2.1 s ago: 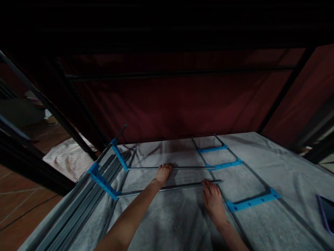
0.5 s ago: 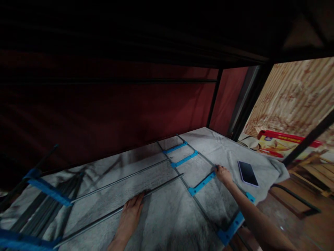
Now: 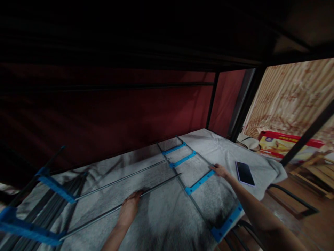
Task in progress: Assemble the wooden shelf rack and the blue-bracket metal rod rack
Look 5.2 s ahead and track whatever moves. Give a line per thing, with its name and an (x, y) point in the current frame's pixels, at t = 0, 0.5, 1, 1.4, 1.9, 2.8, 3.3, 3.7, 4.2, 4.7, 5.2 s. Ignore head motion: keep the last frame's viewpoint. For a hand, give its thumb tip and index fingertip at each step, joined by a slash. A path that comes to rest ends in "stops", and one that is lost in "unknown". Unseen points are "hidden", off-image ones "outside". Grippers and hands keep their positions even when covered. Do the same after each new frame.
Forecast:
metal side frame with blue brackets: (196, 174) (208, 163) (213, 174) (200, 241) (193, 239) (182, 238) (181, 233) (183, 231) (184, 231) (187, 228) (187, 227)
gray metal cross rod: (125, 203) (124, 204) (121, 209) (123, 211) stops
left hand: (137, 199)/(144, 193) (137, 200)/(143, 194) (141, 198)/(145, 189) (162, 207)/(165, 186) (168, 224)/(167, 216) (172, 227)/(173, 220) (172, 227)/(173, 220) (172, 227)/(172, 220) (170, 226)/(171, 218) (170, 223)/(172, 216) (170, 224)/(173, 217)
right hand: (212, 166)/(213, 169) (223, 150)/(225, 149) (239, 170)/(239, 163) (250, 224)/(243, 212) (235, 223)/(227, 210) (184, 228)/(171, 219) (187, 225)/(172, 217) (190, 225)/(172, 216) (189, 224)/(172, 214) (189, 223)/(173, 214) (190, 223)/(177, 217)

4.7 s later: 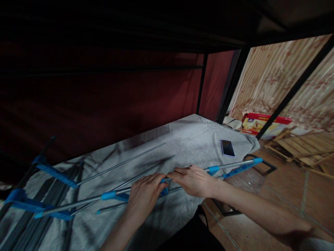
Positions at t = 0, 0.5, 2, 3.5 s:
metal side frame with blue brackets: (177, 181) (178, 182) (186, 185) (184, 148)
left hand: (165, 184)/(167, 180) (166, 185)/(168, 180) (167, 184)/(161, 181) (151, 175)/(153, 167)
right hand: (180, 182)/(167, 178) (181, 182)/(171, 180) (226, 180)/(227, 182) (196, 152)/(197, 146)

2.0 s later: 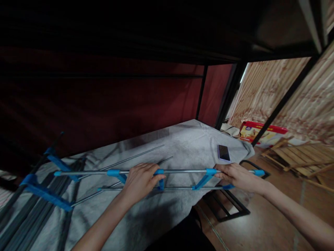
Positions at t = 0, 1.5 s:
metal side frame with blue brackets: (180, 179) (181, 148)
gray metal cross rod: (119, 183) (125, 177)
left hand: (164, 176)/(158, 175) (149, 173)/(151, 165)
right hand: (216, 175)/(217, 179) (191, 151)/(193, 147)

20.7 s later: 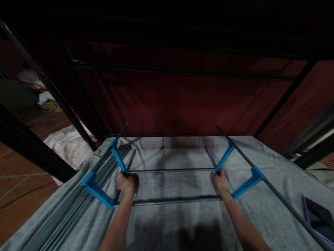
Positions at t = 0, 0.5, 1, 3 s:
left hand: (128, 177)/(124, 171) (129, 178)/(123, 171) (135, 177)/(133, 167) unknown
right hand: (216, 174)/(219, 167) (215, 174)/(220, 167) (207, 185)/(211, 174) (195, 224)/(192, 208)

